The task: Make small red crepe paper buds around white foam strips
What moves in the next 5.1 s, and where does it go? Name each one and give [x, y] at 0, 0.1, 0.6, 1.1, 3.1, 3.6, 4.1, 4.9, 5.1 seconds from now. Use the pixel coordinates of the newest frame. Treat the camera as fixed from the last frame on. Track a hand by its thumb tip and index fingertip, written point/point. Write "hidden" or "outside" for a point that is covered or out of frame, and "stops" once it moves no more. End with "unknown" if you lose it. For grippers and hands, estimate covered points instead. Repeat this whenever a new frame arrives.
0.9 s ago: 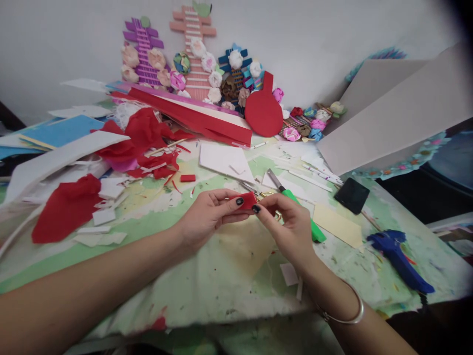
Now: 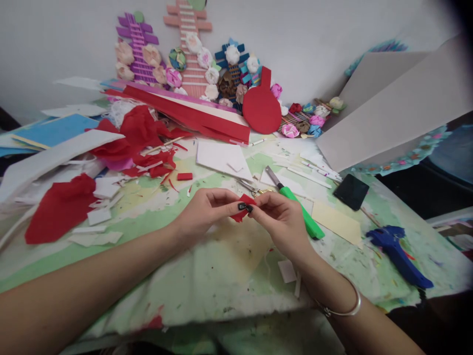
small red crepe paper piece wrapped around white foam: [243, 207] [241, 208] [238, 212] [244, 207] [240, 218] [240, 218] [234, 223] stops
blue hot glue gun: [395, 250] [395, 250] [395, 250] [395, 250] [396, 246] [407, 243] [428, 239] [277, 233] [277, 232]
left hand: [247, 206]/[247, 207] [246, 207]/[246, 209] [246, 204]/[244, 212] [247, 208]/[246, 208] [244, 224]/[235, 226] [238, 218]/[234, 229] [231, 213]/[235, 218] [228, 212]/[235, 215] [228, 212]/[235, 215]
right hand: [249, 208]/[253, 212] [247, 209]/[251, 214] [247, 207]/[249, 215] [239, 219]/[238, 225] [390, 243]/[396, 248] unknown

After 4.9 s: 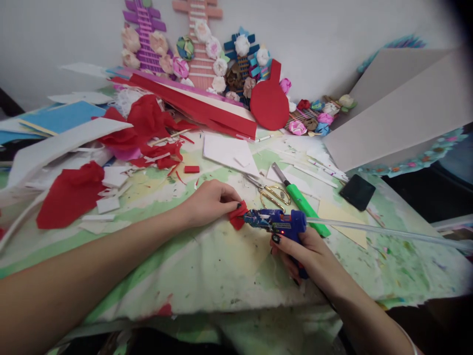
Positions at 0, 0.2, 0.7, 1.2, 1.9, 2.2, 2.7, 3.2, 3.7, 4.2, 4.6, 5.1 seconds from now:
small red crepe paper piece wrapped around white foam: [238, 216] [238, 216] [239, 216] [239, 217] [240, 216] [240, 216] [240, 217] [241, 217] [247, 204] [248, 198] [249, 200] [254, 199]
blue hot glue gun: [287, 229] [287, 228] [292, 224] [292, 233] [300, 229] [305, 237] [309, 238] [353, 242] [395, 247] stops
left hand: [236, 206]/[242, 210] [236, 206]/[243, 210] [236, 205]/[241, 210] [237, 206]/[242, 210] [237, 206]/[241, 210] [239, 206]/[242, 210] [239, 207]/[241, 212] [241, 207]/[243, 213] [247, 196]/[248, 201] [247, 189]/[248, 193] [249, 192]/[251, 196] [252, 197]/[256, 201]
right hand: [274, 237]/[282, 259] [275, 236]/[282, 259] [279, 234]/[289, 257] [280, 242]/[286, 261] [287, 235]/[299, 260] [294, 248]/[293, 259] [298, 245]/[301, 241] unknown

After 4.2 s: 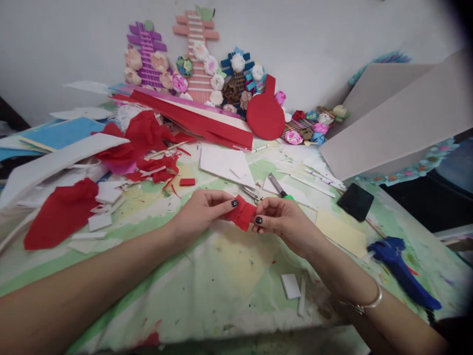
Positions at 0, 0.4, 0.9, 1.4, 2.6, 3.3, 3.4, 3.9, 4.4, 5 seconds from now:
small red crepe paper piece wrapped around white foam: [242, 213] [243, 215] [247, 214] [249, 214] [254, 215] [254, 217] [254, 217] [258, 219] [257, 218] [253, 217]
left hand: [240, 204]/[242, 207] [242, 207]/[245, 211] [246, 212]/[250, 216] [244, 215]/[253, 217] [244, 229]/[261, 224] [249, 232]/[262, 227] [249, 233]/[260, 227] [246, 226]/[265, 222] [246, 222]/[260, 216] [246, 224]/[251, 213]

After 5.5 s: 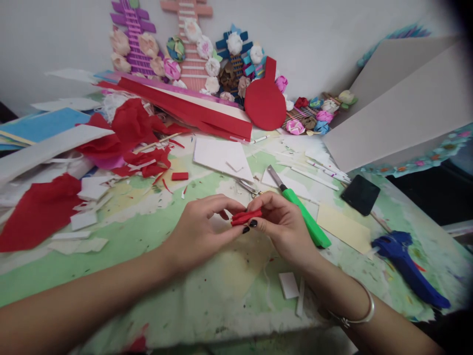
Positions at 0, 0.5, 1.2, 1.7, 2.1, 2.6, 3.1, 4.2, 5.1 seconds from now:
small red crepe paper piece wrapped around white foam: [247, 217] [243, 223] [243, 215] [246, 217] [239, 219] [244, 210] [239, 212] [244, 215] [245, 213]
left hand: [245, 223]/[247, 217] [240, 222]/[249, 221] [243, 219]/[240, 219] [238, 217]/[252, 218] [224, 194]/[226, 205] [245, 222]/[244, 212] [243, 221]/[240, 217] [237, 214]/[242, 214] [237, 213]/[247, 210]
right hand: [250, 221]/[254, 213] [248, 225]/[253, 221] [249, 221]/[250, 215] [247, 226]/[245, 218] [245, 225]/[245, 218] [246, 220]/[251, 214] [244, 219]/[246, 213] [252, 219]/[253, 204] [253, 216]/[251, 202]

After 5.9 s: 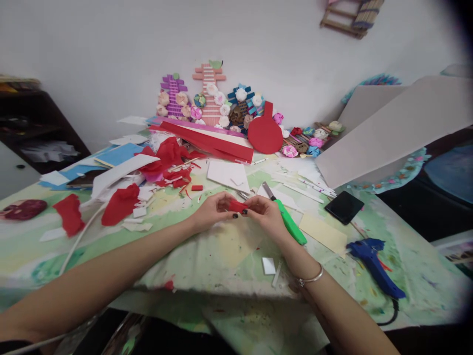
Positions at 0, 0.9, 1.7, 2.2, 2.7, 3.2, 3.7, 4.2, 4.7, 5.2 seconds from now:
small red crepe paper piece wrapped around white foam: [237, 206] [230, 205] [224, 196] [225, 198] [226, 202] stops
gold-handled scissors: [245, 196] [252, 208] [253, 215] [248, 218] [247, 219] stops
left hand: [239, 212]/[235, 206] [239, 211]/[235, 208] [230, 205]/[229, 199] [229, 207]/[230, 202] [228, 211]/[230, 205] [228, 210]/[231, 205] [228, 211]/[230, 205] [228, 214]/[233, 208] stops
right hand: [243, 211]/[245, 207] [256, 216]/[258, 211] [245, 223]/[246, 216] [240, 225]/[250, 226] [237, 229]/[247, 229] [236, 229]/[245, 231] stops

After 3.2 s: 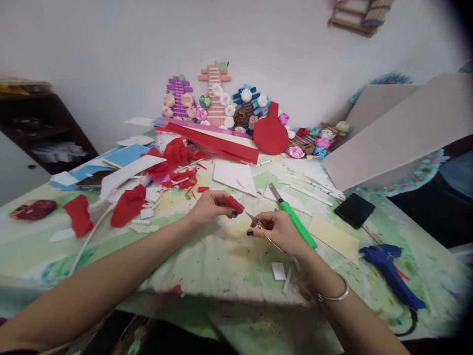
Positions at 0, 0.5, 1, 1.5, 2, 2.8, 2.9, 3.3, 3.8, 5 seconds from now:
small red crepe paper piece wrapped around white foam: [234, 204] [235, 205] [236, 206] [236, 206] [236, 207] [239, 210] [238, 210] [237, 208] [233, 202] [246, 218]
gold-handled scissors: [256, 223] [256, 223] [255, 224] [255, 224] [255, 225] [255, 226] [255, 226] [254, 226] [264, 212] [270, 210]
left hand: [237, 213]/[240, 207] [237, 213]/[239, 208] [237, 217]/[242, 210] [236, 217]/[240, 212] [237, 218]/[241, 212] [238, 221]/[243, 214] [238, 221]/[243, 215] [239, 221]/[241, 215] [240, 207]/[235, 202] [250, 224]/[249, 224]
right hand: [246, 232]/[255, 234] [246, 232]/[255, 236] [245, 232]/[252, 236] [244, 232]/[252, 237] [243, 233]/[254, 238] [243, 233]/[250, 237] [242, 233]/[251, 237] [242, 232]/[254, 238] [253, 216]/[266, 224] [255, 219]/[261, 214]

